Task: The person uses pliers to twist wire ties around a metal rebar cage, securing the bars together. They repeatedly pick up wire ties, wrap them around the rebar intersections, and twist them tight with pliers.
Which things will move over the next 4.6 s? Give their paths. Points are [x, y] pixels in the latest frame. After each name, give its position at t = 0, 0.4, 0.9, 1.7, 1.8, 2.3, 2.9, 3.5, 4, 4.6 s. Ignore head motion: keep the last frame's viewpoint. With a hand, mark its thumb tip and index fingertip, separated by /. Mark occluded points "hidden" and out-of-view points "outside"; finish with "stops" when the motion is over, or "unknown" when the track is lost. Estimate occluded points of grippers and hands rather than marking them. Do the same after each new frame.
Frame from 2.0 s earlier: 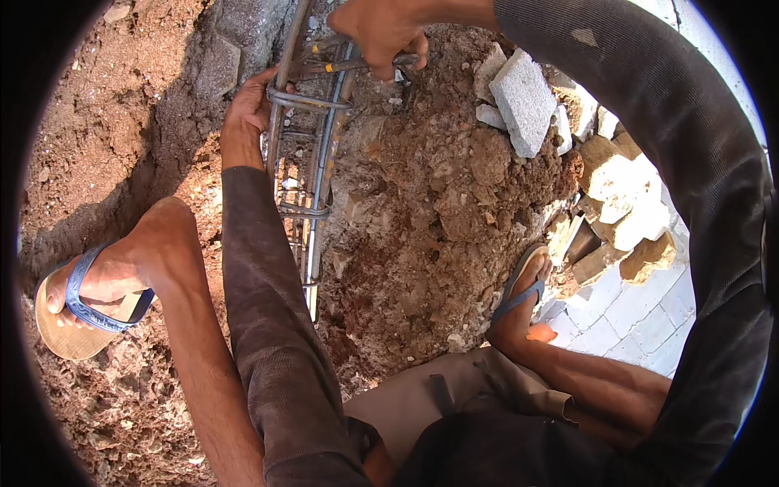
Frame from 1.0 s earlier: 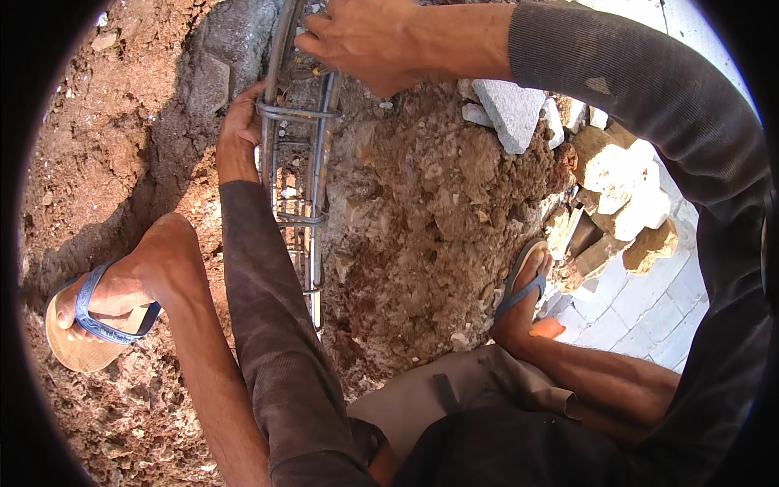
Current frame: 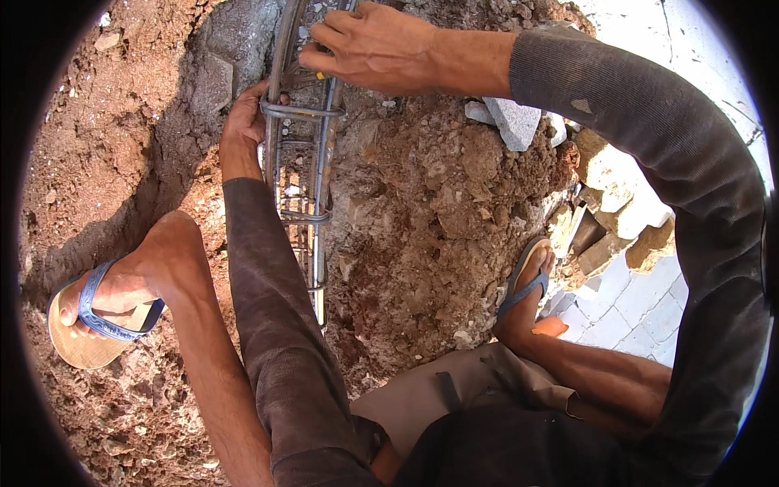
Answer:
metal pliers with yellow bands: [319, 74] [316, 66] [322, 62] [326, 55] [326, 57] [320, 61] [326, 57] [329, 64] [316, 68] [342, 49]
left hand: [268, 81]/[281, 78] [268, 80]/[281, 78] [268, 80]/[282, 76] [269, 77]/[282, 75] [269, 78]/[281, 75] [270, 79]/[282, 76] [271, 80]/[285, 76] [272, 79]/[285, 77] [274, 78]/[285, 78] [257, 82]/[262, 91]
right hand: [351, 69]/[318, 43] [348, 72]/[342, 59] [332, 58]/[344, 38] [348, 58]/[366, 66] [359, 61]/[372, 62] [369, 55]/[350, 26] [371, 56]/[363, 33] [329, 42]/[352, 45] [361, 66]/[324, 50] [368, 25]/[393, 55]

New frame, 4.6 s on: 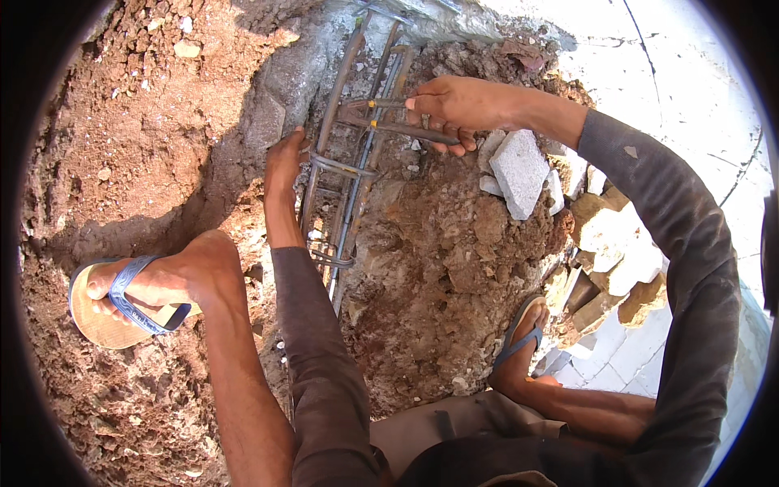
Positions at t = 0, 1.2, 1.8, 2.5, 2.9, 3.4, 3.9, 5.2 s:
metal pliers with yellow bands: [381, 114] [600, 314] [562, 298] hidden hidden [572, 284] stops
thin wire tie: hidden hidden hidden hidden hidden [627, 320] [626, 355] [577, 313]
left hand: [301, 129]/[302, 137] [618, 305]/[632, 281] [573, 290]/[564, 292] [637, 340]/[617, 344] [649, 326]/[632, 332] [621, 311]/[606, 303] [413, 208]/[422, 204] [338, 158]/[335, 155]
right hand: [410, 103]/[426, 130] [603, 343]/[617, 332] [568, 326]/[571, 327] [595, 336]/[591, 323] [632, 337]/[622, 333] [640, 336]/[640, 327] [650, 347]/[643, 343] [599, 318]/[589, 312]

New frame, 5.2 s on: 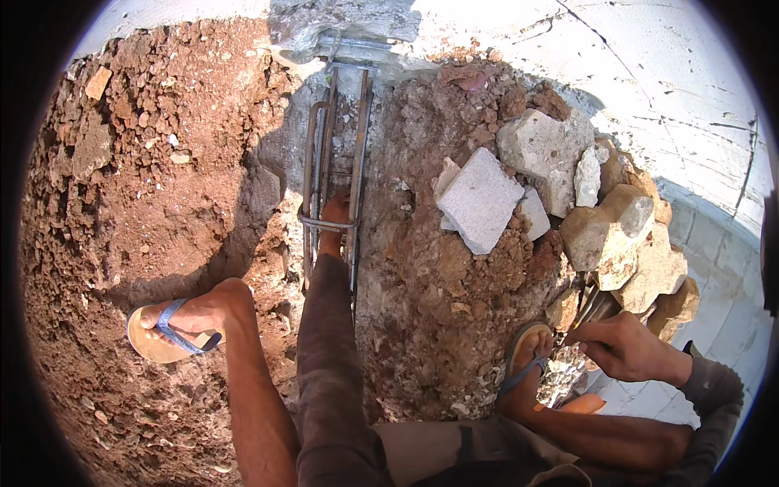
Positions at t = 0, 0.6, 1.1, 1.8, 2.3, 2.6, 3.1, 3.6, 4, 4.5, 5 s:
thin wire tie: [561, 345] [553, 350] [553, 346] [548, 344] [549, 340] [548, 338] [549, 334] [550, 330] [549, 331] [547, 332] [541, 341]
left hand: [348, 202]/[348, 199] [350, 194]/[349, 188] [353, 193]/[354, 187] [353, 191]/[356, 191] [350, 189]/[355, 195] [341, 190]/[349, 202] [345, 191]/[350, 198] [345, 188]/[346, 192] [344, 184]/[343, 189] [344, 183]/[349, 196] [353, 187]/[357, 188]
right hand: [587, 350]/[575, 344] [582, 353]/[570, 345] [577, 351]/[563, 345] [578, 349]/[563, 342] [575, 346]/[563, 340] [576, 346]/[564, 338] [573, 339]/[563, 332] [574, 336]/[560, 328] [572, 339]/[560, 330] [572, 339]/[560, 331] [570, 346]/[556, 341]

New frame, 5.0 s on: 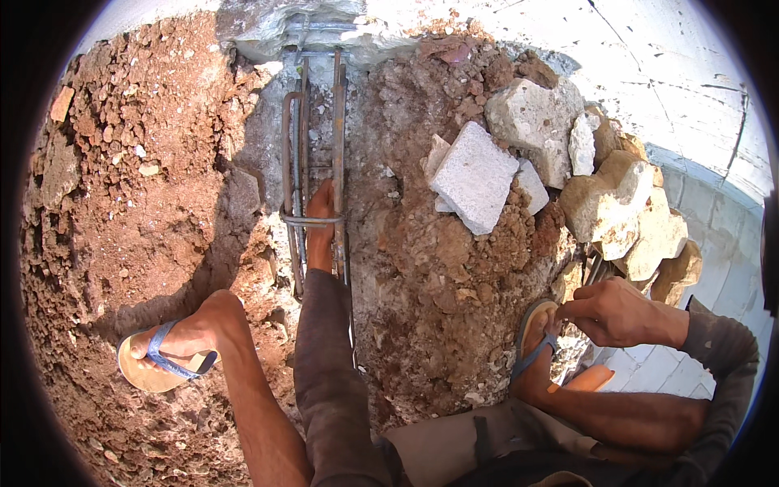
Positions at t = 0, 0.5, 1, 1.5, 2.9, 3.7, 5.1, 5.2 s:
thin wire tie: [553, 319] [486, 293] [369, 245] [369, 215] [343, 183] [348, 194] stops
left hand: [335, 180]/[340, 181] [340, 190]/[344, 190] [340, 190]/[338, 175] [335, 193]/[343, 199] [335, 193]/[333, 175] [338, 196]/[339, 186] stops
right hand: [583, 321]/[568, 318] [581, 200]/[574, 196] [422, 247]/[409, 238] [386, 258]/[380, 232] [358, 200]/[349, 181] [361, 199]/[362, 188] [346, 212]/[363, 186] [346, 211]/[362, 186]

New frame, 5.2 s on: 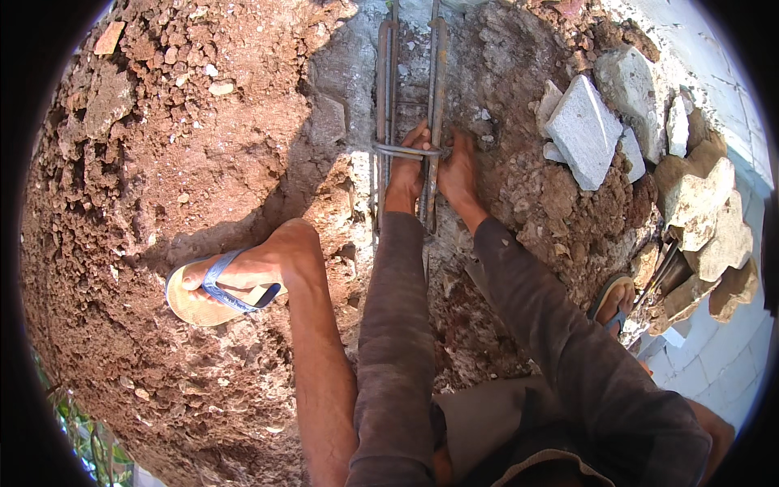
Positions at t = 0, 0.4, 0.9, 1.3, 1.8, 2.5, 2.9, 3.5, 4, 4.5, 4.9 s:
thin wire tie: [439, 138] [435, 137] [434, 147] [410, 142] [423, 139] [433, 144] [436, 137] [434, 142] hidden hidden hidden
left hand: [427, 134]/[425, 122] [430, 134]/[424, 123] [426, 130]/[429, 126] [401, 127]/[406, 130] [418, 129]/[422, 133] [431, 134]/[434, 124] [428, 130]/[433, 127] [426, 132]/[429, 125] [418, 122]/[426, 134] [420, 137]/[422, 133] [423, 133]/[419, 122]
right hand: [435, 149]/[452, 127] [446, 136]/[452, 135] [447, 144]/[445, 141] [429, 155]/[429, 142] [442, 146]/[441, 139] [448, 132]/[443, 132] [448, 146]/[448, 129] [447, 142]/[448, 133] [456, 151]/[447, 147] [487, 341]/[498, 310] [673, 313]/[665, 298]

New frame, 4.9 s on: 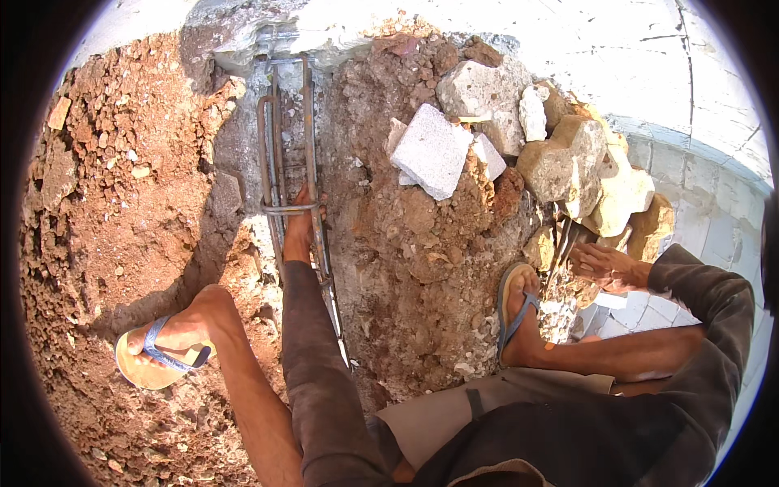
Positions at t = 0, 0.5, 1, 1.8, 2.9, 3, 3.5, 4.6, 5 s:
metal pliers with yellow bands: [561, 243] [560, 248] [561, 257] [399, 308] [340, 234] stops
right hand: [590, 277]/[575, 268] [566, 258]/[560, 254] [578, 282]/[562, 277] [414, 336]/[416, 324] [334, 278]/[340, 242] [332, 278]/[338, 241] [340, 267]/[341, 234] [337, 251]/[330, 245] [336, 253]/[336, 237]

